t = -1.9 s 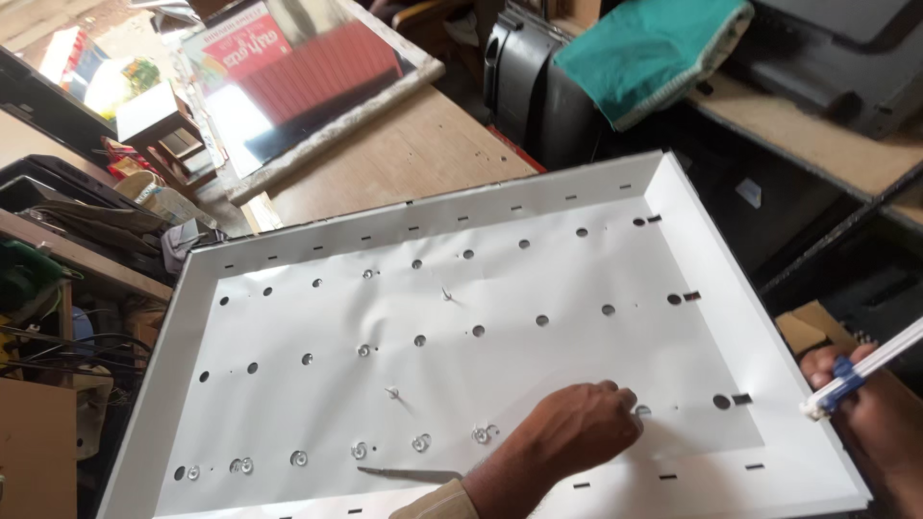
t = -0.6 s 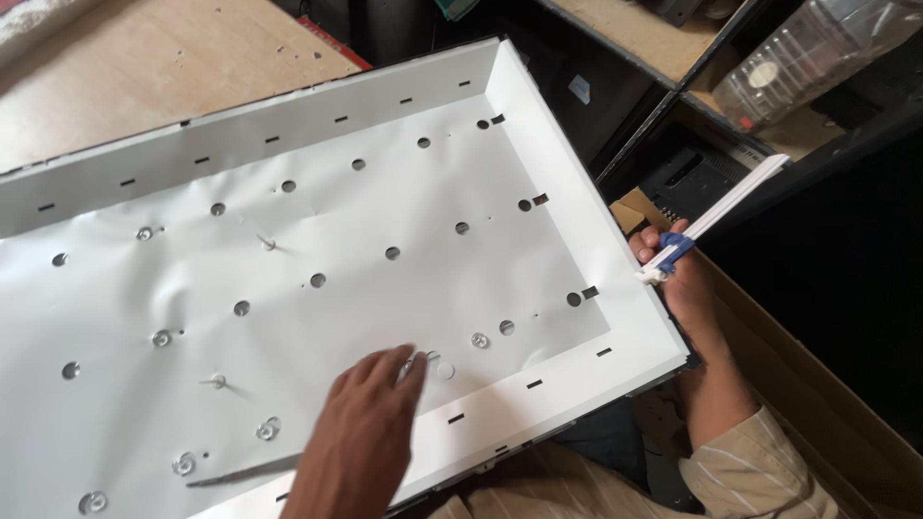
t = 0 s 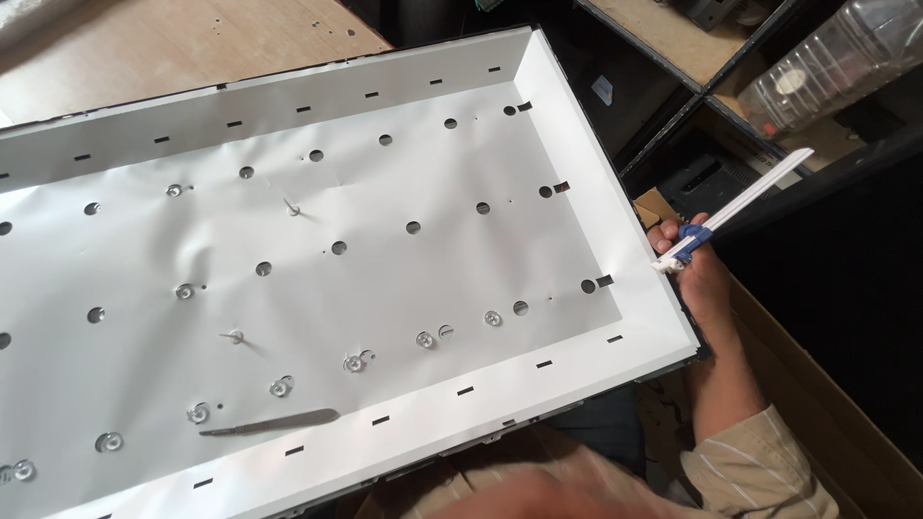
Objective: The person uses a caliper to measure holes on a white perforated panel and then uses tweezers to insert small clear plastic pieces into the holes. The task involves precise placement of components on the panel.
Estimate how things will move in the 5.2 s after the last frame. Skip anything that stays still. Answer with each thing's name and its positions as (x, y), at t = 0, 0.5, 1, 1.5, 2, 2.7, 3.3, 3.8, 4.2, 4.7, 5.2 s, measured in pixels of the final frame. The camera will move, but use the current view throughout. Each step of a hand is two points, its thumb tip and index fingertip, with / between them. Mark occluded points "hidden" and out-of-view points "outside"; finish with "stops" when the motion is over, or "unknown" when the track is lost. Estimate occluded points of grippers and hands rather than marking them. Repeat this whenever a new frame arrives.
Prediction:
white and blue caliper-like circle cutter: (717, 222) (770, 246) (725, 271) (632, 237) (592, 254) (573, 263) (565, 262) (603, 269) (628, 285) (548, 297) (533, 278)
left hand: (581, 497)/(608, 474) (573, 418)/(538, 353) (605, 422)/(547, 320) (594, 420)/(556, 335) (594, 404)/(555, 329) (568, 374)/(562, 344) (568, 379)/(560, 340) (571, 388)/(558, 333) (600, 413)/(560, 330) (563, 313)/(556, 292) (542, 284)/(530, 250)
right hand: (707, 214)/(668, 242) (841, 205)/(806, 209) (753, 227)/(723, 219) (628, 251)/(636, 226) (589, 267)/(589, 246) (574, 272)/(569, 256) (567, 272)/(564, 252) (612, 253)/(632, 235) (633, 256)/(656, 249) (630, 292)/(615, 280) (686, 286)/(697, 254)

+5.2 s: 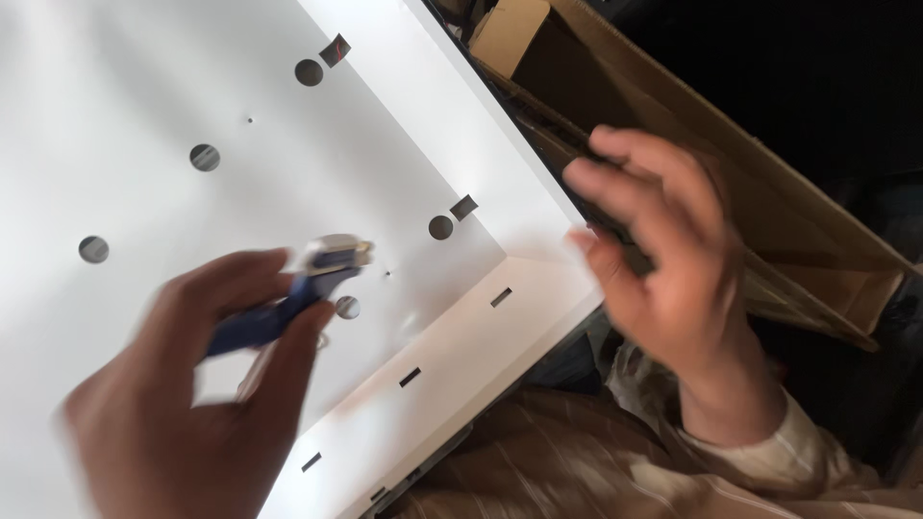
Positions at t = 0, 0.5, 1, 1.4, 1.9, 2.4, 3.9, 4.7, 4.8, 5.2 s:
white and blue caliper-like circle cutter: (293, 306) (273, 324) (320, 312) (333, 307) (340, 306) (381, 280) (336, 321) (360, 344) (352, 353) (275, 310)
left hand: (317, 305)/(264, 256) (285, 334)/(245, 294) (341, 321)/(316, 285) (350, 321)/(328, 291) (346, 319)/(329, 298) (374, 301)/(360, 285) (463, 466)/(354, 357) (458, 436)/(373, 335) (458, 434)/(376, 334) (461, 445)/(363, 330)
right hand: (556, 231)/(568, 165) (430, 389)/(387, 259) (428, 362)/(380, 277) (433, 358)/(430, 295) (541, 201)/(527, 137) (553, 181)/(534, 140) (352, 289)/(337, 277) (328, 287)/(318, 274) (321, 301)/(321, 273) (300, 300)/(329, 262)

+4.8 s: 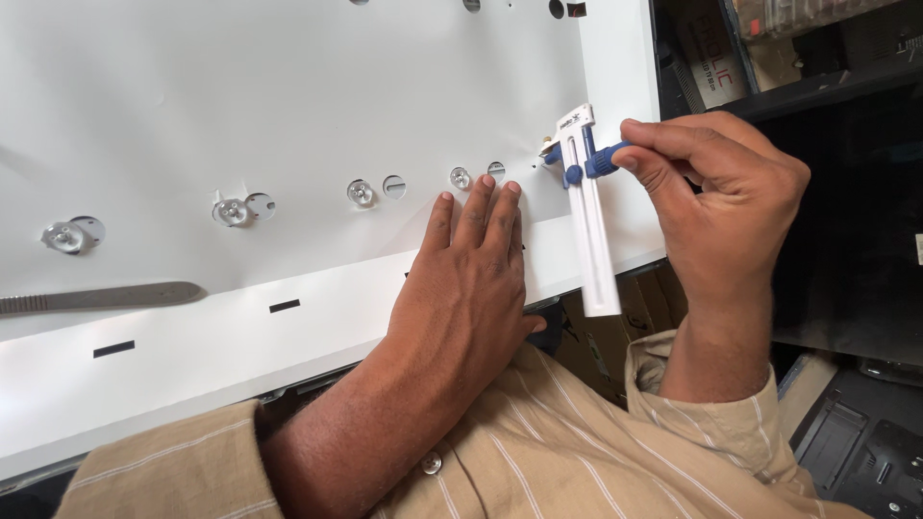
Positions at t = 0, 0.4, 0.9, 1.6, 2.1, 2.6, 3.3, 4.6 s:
white and blue caliper-like circle cutter: (586, 195) (536, 136) (574, 149) (580, 199) (534, 166) (578, 123) (528, 171) (562, 149)
left hand: (544, 330)/(507, 225) (554, 335)/(506, 214) (549, 334)/(504, 216) (546, 329)/(499, 223) (538, 326)/(488, 238) (541, 313)/(493, 220) (540, 317)/(493, 236) (537, 318)/(493, 237)
right hand: (611, 140)/(631, 119) (594, 132)/(623, 120) (597, 116)/(665, 151) (602, 102)/(640, 112) (585, 125)/(595, 112) (579, 126)/(630, 128) (592, 138)/(595, 107) (578, 117)/(627, 129)

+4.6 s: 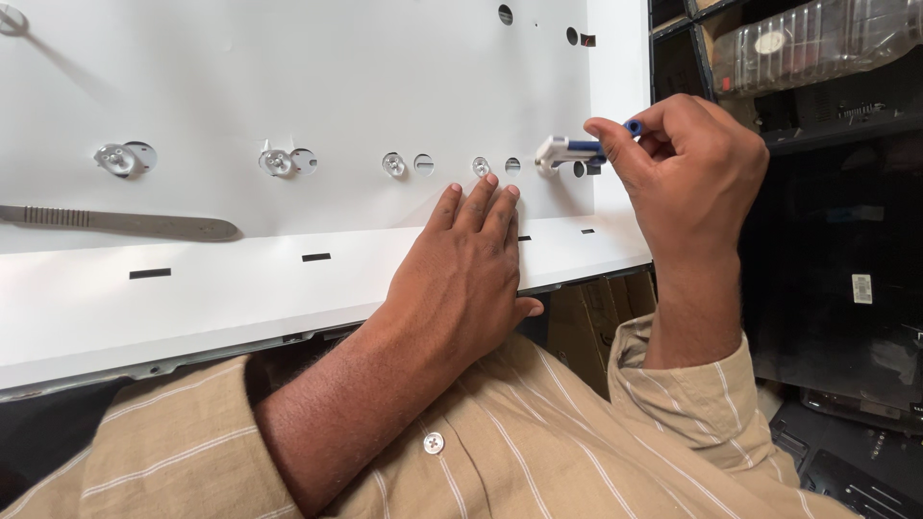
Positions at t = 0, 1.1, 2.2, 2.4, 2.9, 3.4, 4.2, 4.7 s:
white and blue caliper-like circle cutter: (584, 148) (555, 195) (378, 151) (378, 151) (378, 151) (378, 151) (456, 174) (591, 143)
left hand: (540, 311)/(501, 232) (583, 241)/(558, 67) (572, 297)/(527, 189) (575, 341)/(530, 201) (559, 332)/(530, 216) (585, 284)/(554, 188) (476, 168)/(458, 135) (591, 153)/(578, 137)
right hand: (595, 125)/(637, 141) (612, 152)/(592, 194) (566, 189)/(574, 146) (550, 178)/(565, 172) (646, 174)/(645, 173) (635, 192)/(654, 171) (715, 188)/(700, 173) (655, 204)/(644, 191)

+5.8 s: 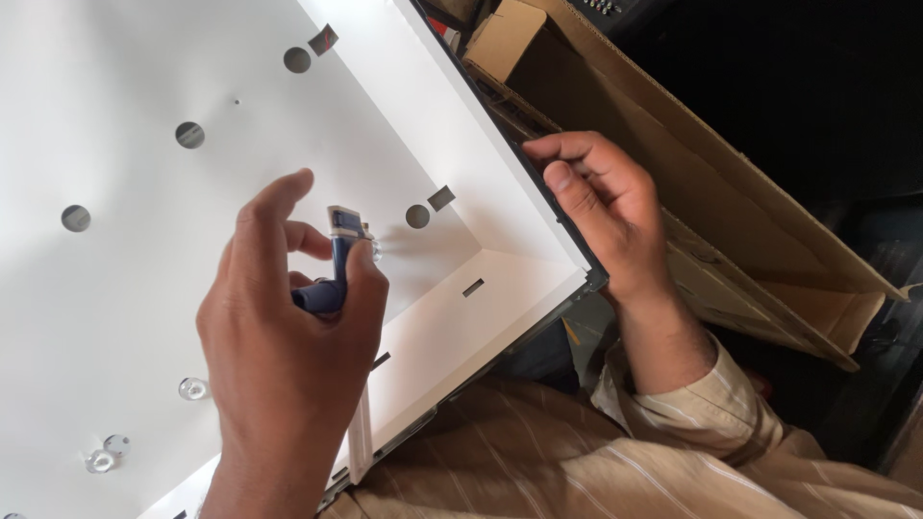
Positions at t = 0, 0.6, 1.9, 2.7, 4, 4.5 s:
white and blue caliper-like circle cutter: (340, 288) (348, 346) (315, 322) (355, 287) (770, 133) (500, 332)
left hand: (358, 255)/(304, 187) (373, 283)/(267, 183) (449, 431)/(349, 319) (445, 430)/(343, 312) (444, 445)/(358, 317) (430, 434)/(361, 319)
right hand: (556, 172)/(535, 155) (349, 403)/(326, 328) (307, 260)/(316, 241) (317, 220)/(336, 204) outside (441, 268)/(355, 261)

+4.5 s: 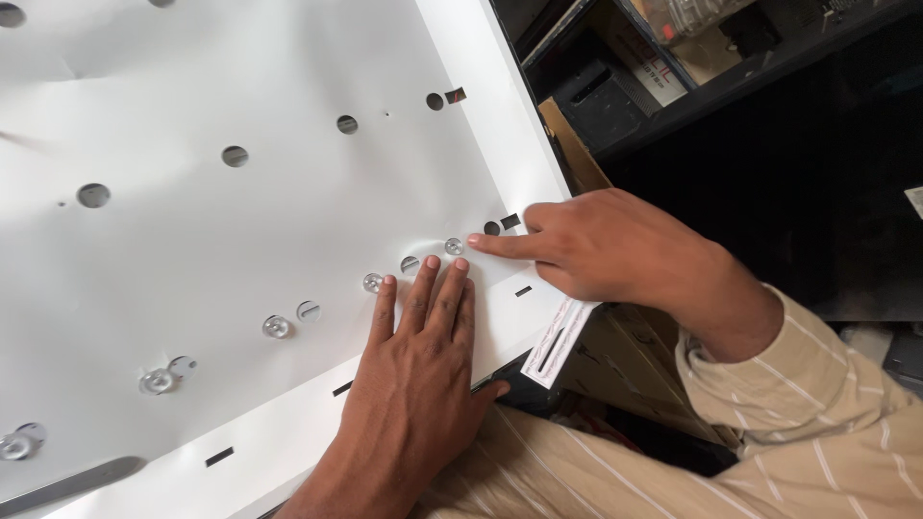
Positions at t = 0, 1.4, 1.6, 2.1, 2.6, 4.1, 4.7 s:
white and blue caliper-like circle cutter: (570, 317) (480, 217) (416, 178) (395, 185) stops
flat metal scalpel: (50, 490) (50, 490) (50, 490) (117, 468) (588, 415) (513, 206) (506, 209)
left hand: (505, 393)/(462, 288) (472, 426)/(449, 354) (184, 477)/(201, 426) (101, 489)/(92, 467) (557, 421)/(545, 409) (490, 327)/(450, 275) (491, 327)/(452, 276)
right hand: (537, 257)/(468, 241) (448, 155)/(422, 123) (359, 128)/(331, 95) (549, 188)/(537, 155) (510, 387)/(498, 373) (474, 232)/(466, 212) (472, 238)/(463, 217)

